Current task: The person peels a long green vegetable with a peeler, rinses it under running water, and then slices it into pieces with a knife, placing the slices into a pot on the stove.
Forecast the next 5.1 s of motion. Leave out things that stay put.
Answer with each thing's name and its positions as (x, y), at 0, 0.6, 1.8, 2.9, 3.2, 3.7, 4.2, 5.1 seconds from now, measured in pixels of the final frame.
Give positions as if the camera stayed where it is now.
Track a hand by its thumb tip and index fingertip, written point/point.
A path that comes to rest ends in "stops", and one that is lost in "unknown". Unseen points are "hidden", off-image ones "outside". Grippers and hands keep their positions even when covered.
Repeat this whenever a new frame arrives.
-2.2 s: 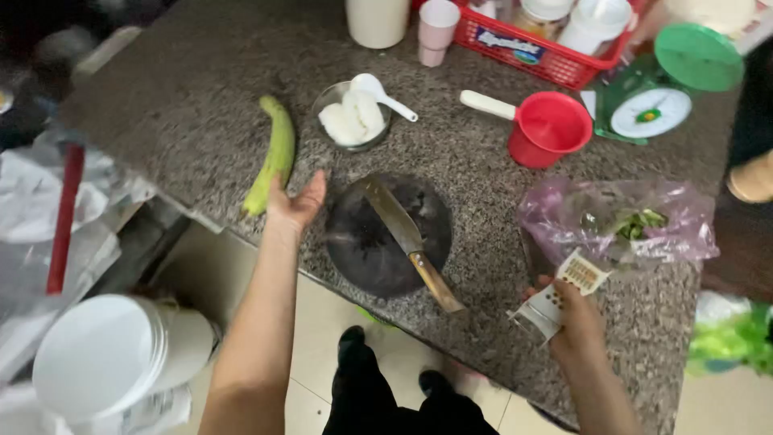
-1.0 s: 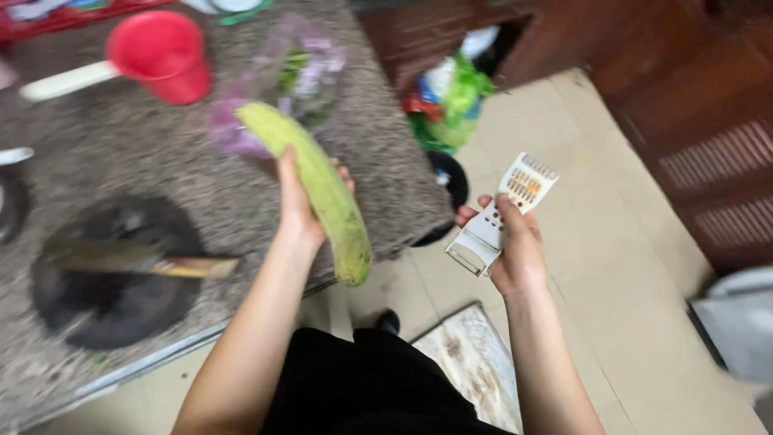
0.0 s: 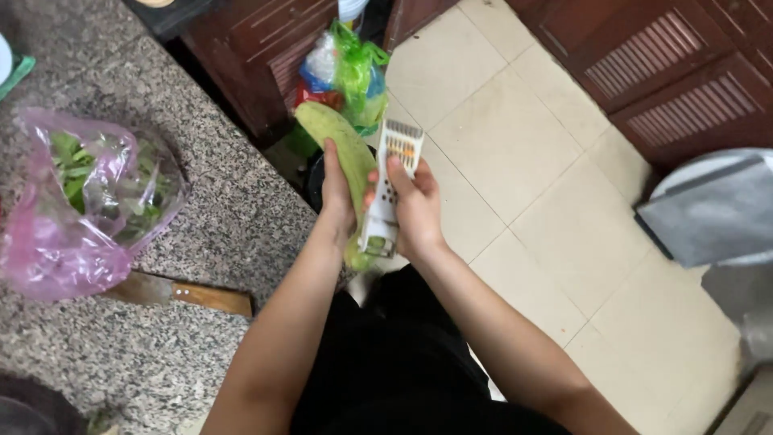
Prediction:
long green gourd: (353, 169) (291, 157) (192, 416) (217, 233) (226, 230) (205, 222) (179, 414) (192, 407)
white plastic peeler-grater: (391, 188) (398, 127) (217, 226) stops
wooden-handled knife: (169, 291) (169, 291) (213, 254) (318, 175) (345, 166) (324, 147) (286, 271) (250, 302)
left hand: (326, 143)/(370, 158) (238, 154)/(240, 140) (175, 402)/outside (216, 213)/(185, 248) (239, 203)/(203, 227) (222, 193)/(203, 204) (167, 390)/(157, 421) (178, 392)/(178, 412)
right hand: (394, 158)/(390, 160) (392, 93)/(381, 97) (260, 264)/(250, 244) (341, 195)/(333, 137) (340, 166)/(344, 146) (307, 129)/(318, 136) (294, 290)/(287, 274) (273, 304)/(270, 289)

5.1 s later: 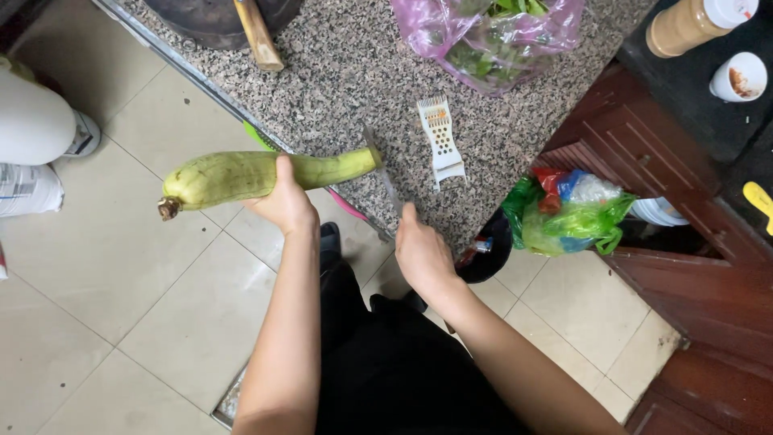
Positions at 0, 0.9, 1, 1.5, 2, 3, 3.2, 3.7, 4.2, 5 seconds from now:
long green gourd: (268, 174) (252, 199) (249, 199) (297, 207) (307, 201) (268, 219) (269, 214) (294, 203) (352, 203) (492, 167)
white plastic peeler-grater: (442, 143) (442, 143) (442, 143) (442, 143) (442, 143) (442, 143) (442, 143) (442, 143) (442, 143) (594, 215)
wooden-handled knife: (394, 199) (384, 176) (393, 172) (426, 192) (406, 176) (336, 73) (353, 43) stops
small gourd end piece: hidden (390, 155) (390, 155) (390, 155) (390, 155) (390, 155) (398, 158) (418, 166) hidden hidden
left hand: (281, 156)/(254, 161) (260, 180)/(257, 178) (259, 184)/(259, 180) (320, 218)/(301, 171) (324, 214)/(312, 168) (288, 181)/(282, 176) (269, 154)/(288, 174) (294, 124)/(331, 151) (369, 138)/(390, 174) (498, 126)/(489, 132)
right hand: (400, 223)/(408, 214) (390, 193)/(398, 191) (398, 195)/(402, 190) (419, 221)/(423, 212) (399, 199)/(401, 190) (323, 144)/(339, 104) (344, 148)/(344, 113) (401, 164)/(413, 155) (428, 152)/(447, 136) (586, 203)/(570, 198)

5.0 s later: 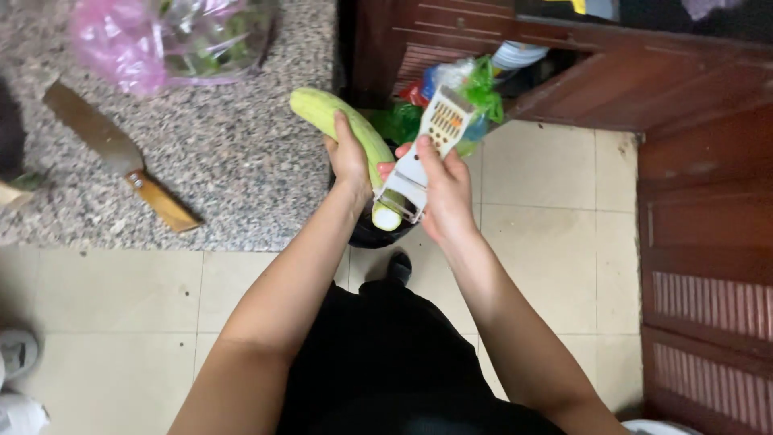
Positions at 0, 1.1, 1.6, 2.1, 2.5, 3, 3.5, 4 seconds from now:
long green gourd: (362, 145) (349, 146) (344, 167) (366, 185) (371, 209) (377, 234) (373, 209) (354, 204)
white plastic peeler-grater: (425, 155) (404, 150) (386, 130) (395, 100) (393, 87) (415, 85) (414, 155) (420, 144)
left hand: (334, 113)/(340, 117) (316, 117)/(323, 119) (308, 128)/(348, 130) (328, 136)/(367, 135) (350, 154)/(390, 171) (366, 178)/(405, 197) (364, 162)/(383, 169) (330, 151)/(365, 162)
right hand: (426, 140)/(416, 140) (398, 127)/(394, 134) (376, 116)/(376, 120) (384, 86)/(385, 94) (385, 71)/(382, 78) (405, 75)/(412, 75) (389, 159)/(398, 148) (411, 134)/(411, 133)

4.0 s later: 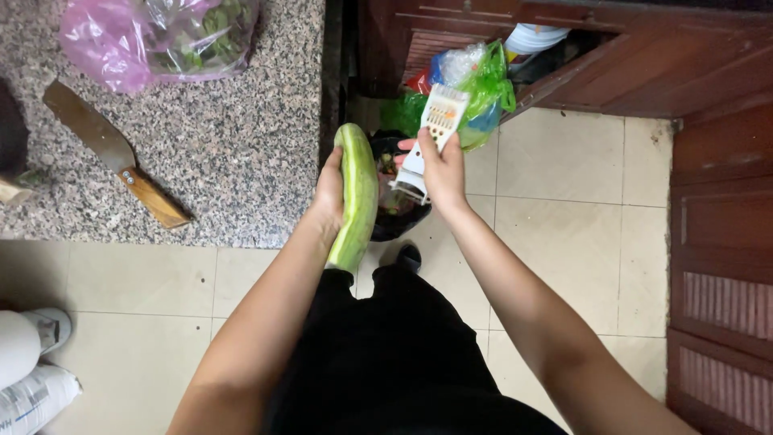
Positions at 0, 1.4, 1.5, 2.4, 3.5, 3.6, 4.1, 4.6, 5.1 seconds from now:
long green gourd: (359, 199) (380, 153) (380, 154) (393, 157) (391, 191) (391, 198) (378, 247) (373, 225) (368, 211)
white plastic peeler-grater: (429, 145) (416, 158) (417, 158) (449, 150) (423, 117) (425, 111) (414, 109) (432, 137) (426, 162)
left hand: (338, 143)/(373, 157) (352, 131)/(367, 135) (352, 130)/(366, 130) (374, 121)/(368, 113) (371, 142)/(408, 145) (373, 143)/(407, 166) (368, 192)/(405, 204) (361, 171)/(368, 162) (353, 162)/(389, 178)
right hand: (421, 132)/(423, 130) (406, 142)/(412, 139) (407, 141)/(412, 139) (448, 132)/(450, 130) (417, 101)/(420, 103) (418, 89)/(419, 93) (407, 91)/(406, 96) (403, 132)/(435, 122) (402, 162)/(417, 153)

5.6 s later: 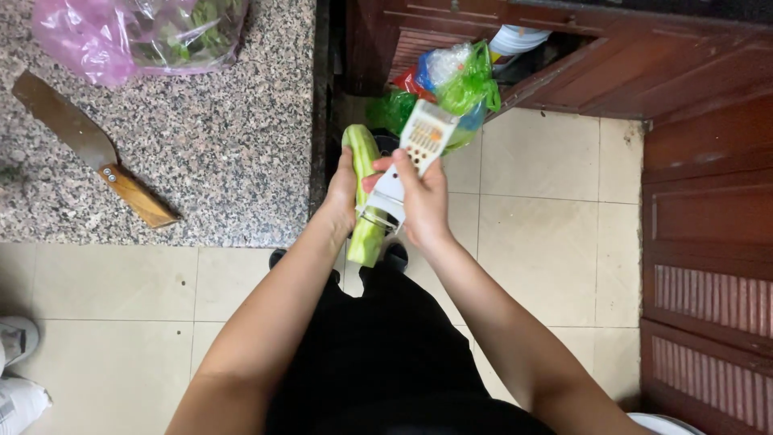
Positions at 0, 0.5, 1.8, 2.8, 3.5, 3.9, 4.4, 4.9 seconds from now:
long green gourd: (366, 193) (375, 212) (362, 225) (358, 217) (360, 212) (387, 211) (420, 155) (384, 188)
white plastic peeler-grater: (407, 167) (419, 116) (399, 148) (414, 126) (432, 170) (423, 200) (452, 169) (522, 125)
left hand: (348, 146)/(380, 163) (361, 157)/(398, 177) (352, 170)/(383, 188) (346, 168)/(382, 178) (345, 165)/(380, 178) (365, 176)/(386, 187) (362, 167)/(380, 203) (396, 155)/(413, 174)
right hand: (405, 153)/(405, 148) (412, 102)/(414, 103) (394, 133)/(393, 134) (407, 130)/(407, 111) (419, 160)/(437, 140) (391, 173)/(393, 167) (426, 193)/(441, 144) (493, 125)/(487, 88)

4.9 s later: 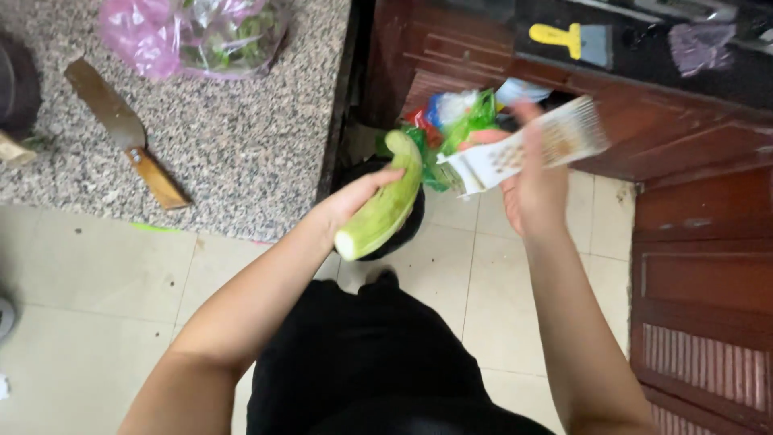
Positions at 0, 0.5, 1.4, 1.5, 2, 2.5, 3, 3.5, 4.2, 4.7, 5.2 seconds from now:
long green gourd: (389, 203) (389, 174) (385, 190) (388, 198) (389, 244) (367, 189) (372, 164) (378, 159) (395, 234) (382, 181) (375, 159)
white plastic peeler-grater: (522, 149) (439, 157) (428, 115) (427, 106) (406, 102) (473, 84) (401, 148) (414, 141) (425, 80) (434, 153) (407, 163)
left hand: (403, 172)/(417, 192) (384, 138)/(410, 151) (375, 148)/(397, 144) (375, 151)/(393, 144) (383, 199)/(404, 196) (363, 156)/(386, 166) (380, 151)/(387, 152) (371, 142)/(356, 137) (388, 204)/(398, 189) (372, 162)/(383, 151) (380, 155)/(386, 153)
right hand: (496, 147)/(491, 114) (444, 146)/(431, 144) (426, 103)/(424, 106) (425, 89)/(421, 96) (396, 92)/(395, 96) (475, 75)/(476, 72) (399, 137)/(394, 137) (414, 128)/(409, 130) (419, 69)/(419, 71) (434, 149)/(430, 144) (407, 153)/(403, 151)

